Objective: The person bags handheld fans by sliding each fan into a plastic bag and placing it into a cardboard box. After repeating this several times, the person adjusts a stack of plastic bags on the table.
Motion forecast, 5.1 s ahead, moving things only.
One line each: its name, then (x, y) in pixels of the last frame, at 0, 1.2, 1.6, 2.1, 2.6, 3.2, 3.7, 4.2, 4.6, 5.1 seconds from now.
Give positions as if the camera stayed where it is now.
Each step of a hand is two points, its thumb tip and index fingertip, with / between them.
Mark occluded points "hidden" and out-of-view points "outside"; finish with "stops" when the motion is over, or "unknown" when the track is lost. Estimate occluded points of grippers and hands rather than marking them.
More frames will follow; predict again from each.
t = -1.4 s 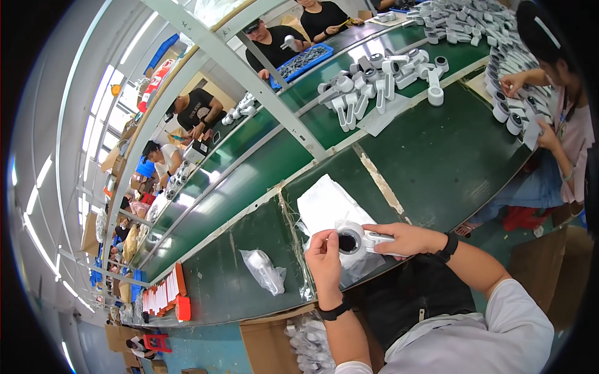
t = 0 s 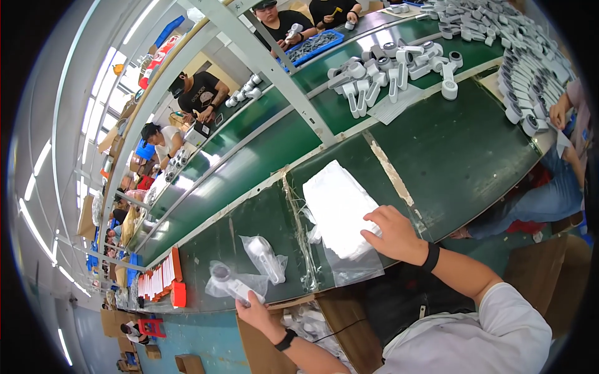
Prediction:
bagged white handheld fan: (232, 284) (253, 269) stops
white handheld fan: (448, 82) (449, 73) (437, 122) (433, 131) (386, 211) (415, 207) (399, 253) (388, 235) (384, 236) (388, 220)
clear plastic bag: (354, 259) (355, 266) (352, 266) (335, 268) (366, 239) (371, 241) (380, 238) (382, 230) (382, 233) (386, 221)
left hand: (250, 291)/(245, 291) (358, 279)/(357, 275) (356, 278)/(354, 275) (329, 268)/(329, 265) (358, 242)/(354, 238) (356, 238)/(358, 236) (369, 236)/(371, 234) (374, 235)/(373, 231) (377, 237)/(371, 230) (377, 246)/(366, 232)
right hand: (367, 232)/(368, 220) (445, 85)/(449, 78) (446, 107)/(441, 97) (442, 158)/(439, 140) (377, 239)/(377, 226) (406, 236)/(402, 220) (412, 262)/(389, 222) (390, 250)/(387, 235) (386, 245)/(386, 227) (392, 219)/(390, 200)

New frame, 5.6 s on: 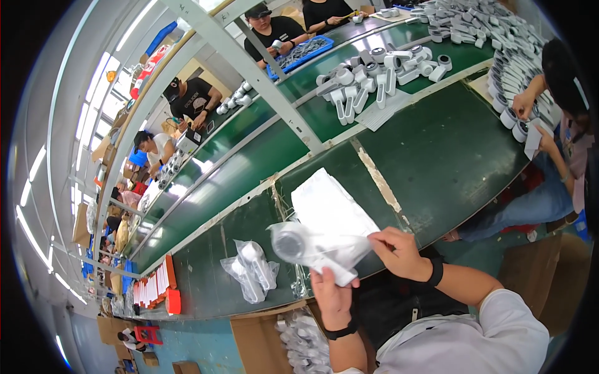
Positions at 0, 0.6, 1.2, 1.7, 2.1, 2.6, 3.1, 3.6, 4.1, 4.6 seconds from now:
white handheld fan: (309, 252) (226, 291) (235, 279) stops
white handheld fan: (381, 88) (381, 88) (381, 88) (381, 88) (389, 87) (423, 177) (372, 223) (390, 207) (391, 281) (381, 248)
clear plastic bag: (320, 250) (224, 290) (233, 279) stops
clear plastic bag: hidden hidden hidden hidden hidden (334, 224) (345, 238) (352, 237) (364, 244) (366, 233)
left hand: (323, 266)/(320, 251) (235, 299)/(227, 305) (304, 272)/(307, 272) (305, 281)/(307, 283) (307, 273)/(309, 275) (348, 248)/(343, 237) (355, 246)/(356, 242) (335, 245)/(338, 240) (346, 235)/(352, 238) (351, 241)/(355, 239)
right hand: (376, 242)/(373, 238) (387, 234)/(387, 233) (391, 153)/(392, 147) (374, 101)/(388, 103) (395, 88)/(396, 98) (421, 218)/(412, 188) (366, 253)/(369, 234) (376, 236)/(383, 225) (408, 281)/(386, 239) (395, 254)/(381, 229)

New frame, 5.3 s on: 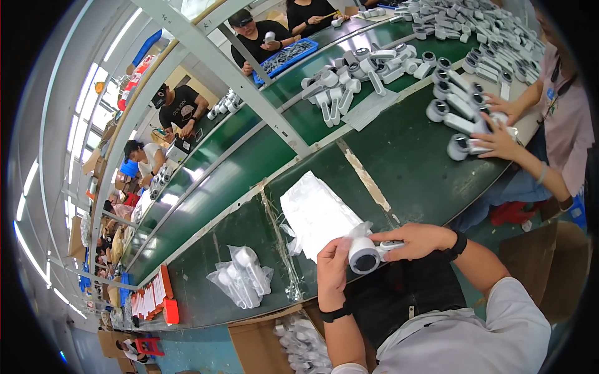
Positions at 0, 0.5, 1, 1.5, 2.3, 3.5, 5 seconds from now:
white handheld fan: (371, 253) (373, 270) (368, 248) (365, 234) (341, 244) (211, 311) (223, 292)
clear plastic bag: (358, 237) (359, 246) (365, 249) (365, 233) (347, 243) (211, 311) (225, 292)
left hand: (342, 240)/(348, 239) (346, 238)/(354, 237) (340, 239)/(344, 237) (377, 245)/(375, 238) (354, 259)/(351, 239) (231, 318)/(219, 321) (327, 235)/(324, 232)
right hand: (387, 259)/(369, 239) (391, 269)/(368, 234) (383, 256)/(373, 236) (375, 249)/(371, 224) (378, 228)/(370, 222) (390, 231)/(387, 227) (419, 216)/(416, 197)

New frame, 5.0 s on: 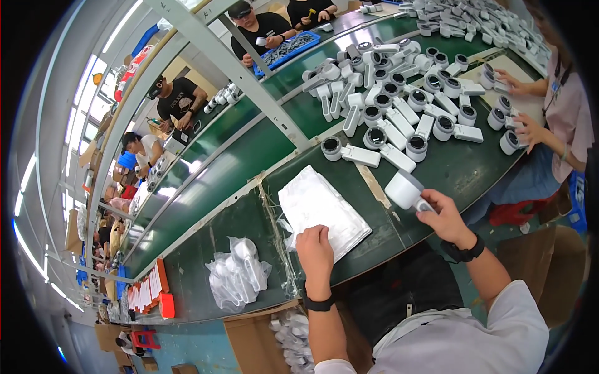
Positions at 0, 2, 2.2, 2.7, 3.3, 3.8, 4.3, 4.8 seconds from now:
white handheld fan: (410, 194) (372, 221) (368, 229) (302, 255) (215, 297) (212, 289) stops
clear plastic bag: (323, 217) (371, 219) (368, 230) (310, 254) (213, 296) (210, 289) stops
left hand: (325, 230)/(322, 228) (388, 255)/(387, 253) (359, 254)/(349, 241) (320, 268)/(313, 252) (227, 305)/(218, 308) (250, 274)/(227, 280) (245, 278)/(227, 285) (251, 277)/(231, 282)
right hand: (419, 215)/(416, 195) (376, 235)/(376, 209) (373, 236)/(373, 213) (372, 246)/(368, 242) (376, 240)/(374, 237) (378, 241)/(376, 237) (377, 244)/(376, 241) (377, 244)/(375, 242)

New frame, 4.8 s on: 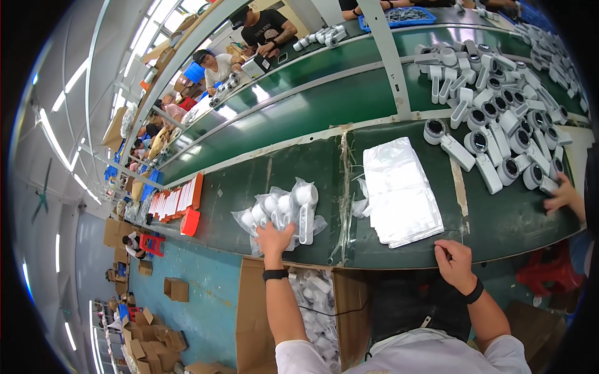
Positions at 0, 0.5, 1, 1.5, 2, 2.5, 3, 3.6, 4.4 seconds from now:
bagged white handheld fan: (306, 209) (311, 206) (307, 203) (304, 202) (300, 210) (251, 272) (294, 298) hidden hidden
bagged white handheld fan: (288, 211) (293, 208) (291, 201) (289, 198) (283, 204) (237, 268) (287, 302) hidden hidden
white handheld fan: (273, 209) (278, 207) (277, 202) (275, 199) (270, 203) (227, 269) (280, 304) hidden hidden
white handheld fan: (260, 215) (266, 212) (267, 210) (266, 209) (262, 215) (222, 281) (278, 312) hidden hidden
white handheld fan: (250, 223) (255, 219) (255, 218) (254, 216) (251, 220) (214, 286) (278, 322) hidden hidden
clear plastic bag: (248, 223) (253, 219) (253, 218) (252, 216) (249, 220) (212, 287) (276, 322) hidden hidden
left hand: (295, 226)/(270, 223) (310, 222)/(273, 222) (303, 222)/(275, 220) (301, 219)/(274, 219) (294, 225)/(269, 224) (258, 285)/(234, 290) (302, 308)/(289, 320) (297, 292)/(293, 294) (340, 228)/(338, 221)
right hand: (439, 247)/(438, 244) (439, 248)/(439, 244) (439, 250)/(438, 246) (438, 249)/(438, 246) (439, 248)/(439, 244) (443, 247)/(441, 244) (444, 242)/(443, 240) (446, 241)/(446, 239) (450, 248)/(451, 240)

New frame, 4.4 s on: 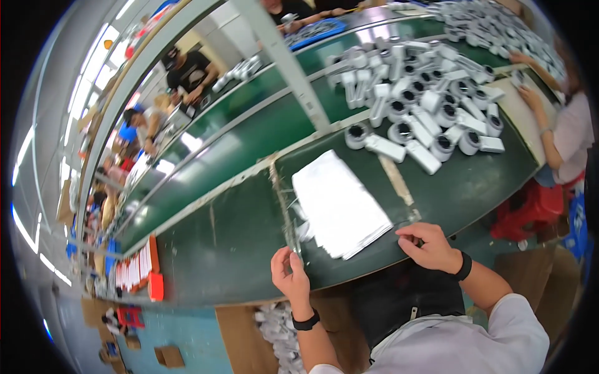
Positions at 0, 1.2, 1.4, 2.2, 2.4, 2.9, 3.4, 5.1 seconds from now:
left hand: (290, 256)/(287, 250) (257, 291)/(261, 285) (258, 304)/(258, 296) (262, 294)/(263, 283) (259, 296)/(261, 285) (255, 299)/(257, 289) (248, 300)/(249, 290) (259, 291)/(262, 281)
right hand: (404, 240)/(401, 233) (409, 229)/(411, 228) (409, 229)/(411, 229) (413, 231)/(416, 231) (415, 231)/(417, 230) (415, 231)/(416, 230) (415, 231)/(418, 231) (401, 238)/(404, 236)

